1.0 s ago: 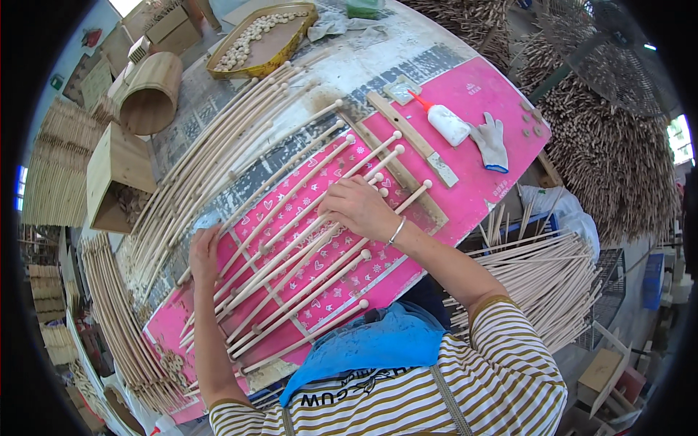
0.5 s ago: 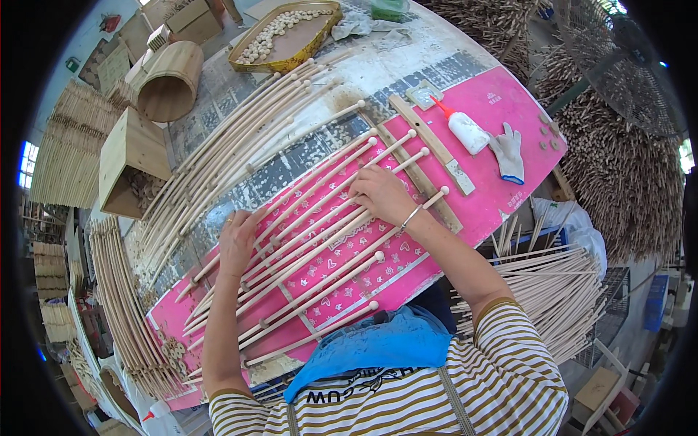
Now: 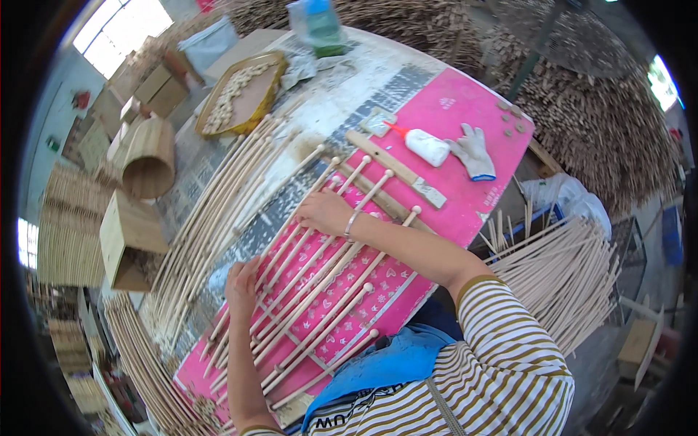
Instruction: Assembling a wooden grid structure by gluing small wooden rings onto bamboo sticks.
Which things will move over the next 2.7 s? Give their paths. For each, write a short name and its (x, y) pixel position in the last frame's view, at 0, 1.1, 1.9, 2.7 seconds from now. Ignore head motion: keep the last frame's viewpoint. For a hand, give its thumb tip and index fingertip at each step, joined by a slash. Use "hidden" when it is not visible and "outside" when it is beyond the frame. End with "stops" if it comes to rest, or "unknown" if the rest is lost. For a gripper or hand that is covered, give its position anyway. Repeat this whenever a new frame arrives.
ball-tipped bamboo stick: (237, 231) (237, 231) (235, 237) (244, 263)
left hand: (251, 277)/(256, 259) (261, 266)/(269, 250) (229, 251)/(226, 238) (236, 255)/(232, 237)
right hand: (305, 226)/(301, 221) (384, 184)/(381, 181) (396, 211)/(391, 207) (306, 206)/(297, 201)

